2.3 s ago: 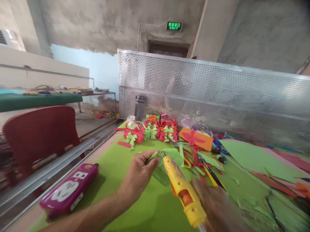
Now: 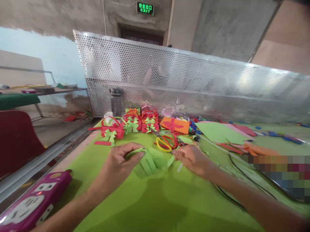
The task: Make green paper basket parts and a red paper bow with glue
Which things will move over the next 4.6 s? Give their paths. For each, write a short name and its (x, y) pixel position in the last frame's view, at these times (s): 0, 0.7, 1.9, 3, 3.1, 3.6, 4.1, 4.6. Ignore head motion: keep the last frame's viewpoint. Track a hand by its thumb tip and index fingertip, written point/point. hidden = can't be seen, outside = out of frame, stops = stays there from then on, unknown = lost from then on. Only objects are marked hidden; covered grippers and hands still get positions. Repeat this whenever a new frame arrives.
green paper basket with handle: (152, 162) (149, 163) (149, 201) (153, 208) (154, 209) (156, 210) (160, 210) (155, 198)
left hand: (146, 155)/(147, 154) (145, 163)/(152, 157) (155, 172)/(154, 176) (161, 180)/(155, 185) (161, 182)/(158, 184) (162, 184)/(167, 179) (164, 178)/(163, 185) (160, 171)/(144, 181)
right hand: (175, 150)/(181, 163) (164, 137)/(162, 140) (156, 170)/(154, 166) (163, 166)/(149, 162) (163, 166)/(150, 162) (163, 169)/(151, 165) (163, 168)/(152, 166) (163, 158)/(167, 166)

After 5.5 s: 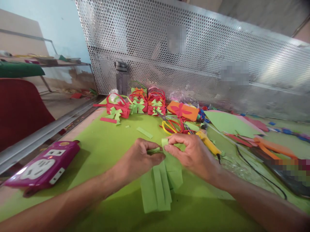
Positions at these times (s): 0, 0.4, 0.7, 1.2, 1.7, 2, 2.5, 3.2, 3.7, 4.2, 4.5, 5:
green paper basket with handle: (160, 179) (160, 180) (161, 175) (159, 175) (159, 172) (162, 173) (162, 167) (155, 134) (157, 134) (161, 132) (160, 134) (158, 136)
left hand: (166, 157)/(156, 164) (166, 156)/(155, 163) (165, 151)/(156, 159) (165, 149)/(159, 154) (165, 148)/(158, 154) (165, 148)/(156, 156) (163, 145)/(158, 154) (146, 126)/(142, 129) (152, 132)/(152, 133) (158, 139)/(156, 126) (158, 145)/(160, 138) (156, 142)/(159, 134)
right hand: (165, 146)/(169, 153) (166, 146)/(169, 153) (167, 142)/(174, 153) (166, 145)/(169, 152) (165, 143)/(168, 151) (166, 144)/(166, 152) (164, 142)/(167, 150) (179, 138)/(176, 133) (166, 144)/(162, 137) (172, 138)/(168, 142) (176, 141)/(167, 139) (176, 144)/(163, 137)

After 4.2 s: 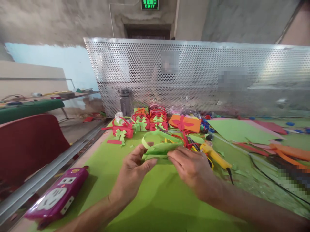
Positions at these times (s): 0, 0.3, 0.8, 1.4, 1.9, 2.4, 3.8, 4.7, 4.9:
green paper basket with handle: (161, 151) (160, 154) (159, 155) (164, 158) (166, 158) (168, 150) (164, 160) (163, 162) (164, 164)
left hand: (158, 159)/(156, 145) (160, 165)/(161, 157) (158, 162)/(161, 152) (158, 164)/(161, 152) (162, 167)/(160, 151) (152, 169)/(165, 151) (150, 172)/(164, 150) (156, 169)/(165, 151) (155, 168)/(165, 150)
right hand: (173, 156)/(169, 161) (176, 159)/(167, 158) (176, 163)/(163, 156) (162, 177)/(156, 165) (164, 172)/(156, 159) (172, 160)/(168, 167) (170, 172)/(166, 179) (161, 183)/(148, 183) (159, 182)/(148, 176)

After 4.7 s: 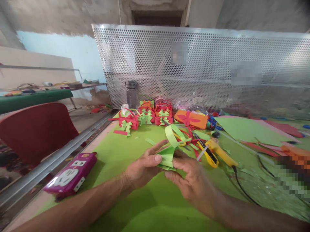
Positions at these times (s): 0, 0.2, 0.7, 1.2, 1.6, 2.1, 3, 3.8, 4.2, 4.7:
left hand: (161, 159)/(171, 143) (161, 159)/(170, 142) (163, 159)/(172, 143) (164, 159)/(171, 143) (165, 167)/(171, 141) (167, 161)/(169, 137) (165, 163)/(171, 144) (160, 170)/(174, 145) (164, 160)/(172, 145) (165, 163)/(174, 144)
right hand: (166, 173)/(154, 172) (164, 172)/(154, 165) (164, 171)/(154, 167) (164, 170)/(156, 165) (165, 171)/(158, 174) (163, 169)/(164, 176) (170, 157)/(183, 171) (166, 160)/(180, 173) (168, 155)/(179, 168) (165, 156)/(178, 168)

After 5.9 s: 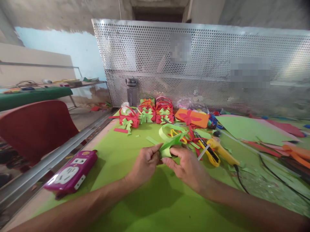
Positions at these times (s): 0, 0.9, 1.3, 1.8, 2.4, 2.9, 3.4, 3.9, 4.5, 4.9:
green paper basket with handle: (170, 144) (165, 139) (167, 140) (172, 141) (169, 144) (169, 146) (167, 145) (167, 147) stops
left hand: (168, 151)/(172, 147) (152, 146)/(154, 144) (152, 147)/(155, 146) (154, 136)/(153, 130) (172, 164)/(173, 168) (173, 165)/(163, 172) (170, 164)/(163, 172) (174, 168)/(174, 174) (169, 164)/(169, 171) (168, 169)/(171, 171)
right hand: (164, 158)/(170, 164) (197, 132)/(195, 138) (185, 141)/(189, 145) (182, 145)/(195, 154) (179, 150)/(189, 158) (178, 151)/(187, 159) (179, 153)/(183, 159) (178, 154)/(182, 161) (175, 158)/(179, 164) (176, 156)/(182, 164)

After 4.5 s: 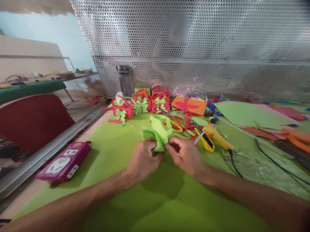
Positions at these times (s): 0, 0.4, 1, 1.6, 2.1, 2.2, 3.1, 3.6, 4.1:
left hand: (161, 152)/(161, 159) (161, 156)/(163, 158) (162, 157)/(164, 157) (161, 154)/(162, 157) (159, 153)/(159, 160) (159, 153)/(156, 160) (157, 147)/(154, 157) (161, 156)/(161, 156) (158, 153)/(165, 155)
right hand: (167, 145)/(171, 152) (168, 144)/(173, 151) (168, 145)/(173, 151) (168, 147)/(171, 153) (167, 148)/(168, 153) (168, 147)/(168, 152) (168, 148)/(166, 153) (170, 145)/(167, 148) (168, 145)/(166, 148)

